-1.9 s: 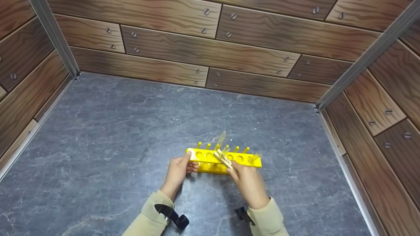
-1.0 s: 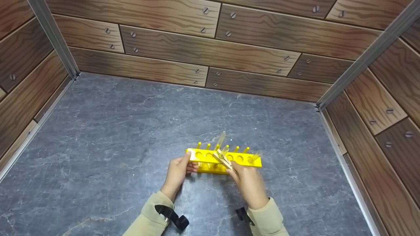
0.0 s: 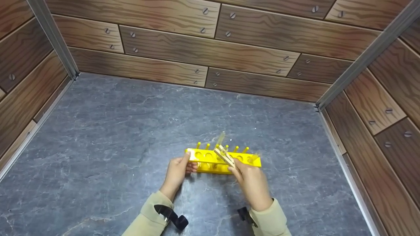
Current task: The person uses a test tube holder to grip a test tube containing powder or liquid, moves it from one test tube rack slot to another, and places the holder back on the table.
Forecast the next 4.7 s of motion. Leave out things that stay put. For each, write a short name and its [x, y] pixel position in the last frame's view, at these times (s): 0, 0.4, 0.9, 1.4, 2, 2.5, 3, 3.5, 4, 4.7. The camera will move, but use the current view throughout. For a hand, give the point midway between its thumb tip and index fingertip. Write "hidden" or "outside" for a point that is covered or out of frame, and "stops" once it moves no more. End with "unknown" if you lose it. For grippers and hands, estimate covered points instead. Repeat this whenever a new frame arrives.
wooden test tube holder: [226, 157] [227, 155] [229, 153] [230, 153] [232, 153] [234, 152] [239, 153] [244, 153] [251, 153] [258, 154]
right hand: [235, 165] [237, 165] [239, 162] [239, 161] [241, 160] [243, 160] [248, 161] [252, 162] [259, 162] [266, 162]

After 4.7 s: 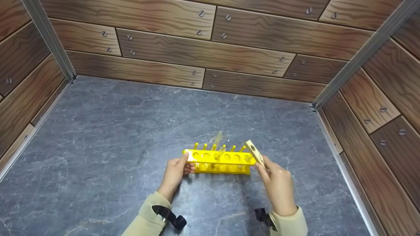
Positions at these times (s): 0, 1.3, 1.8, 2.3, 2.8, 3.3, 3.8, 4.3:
wooden test tube holder: [255, 153] [264, 155] [269, 156] [276, 159] [279, 165] [275, 170] [270, 169] [270, 166]
right hand: [263, 162] [270, 163] [274, 163] [281, 165] [283, 172] [281, 180] [277, 181] [278, 178]

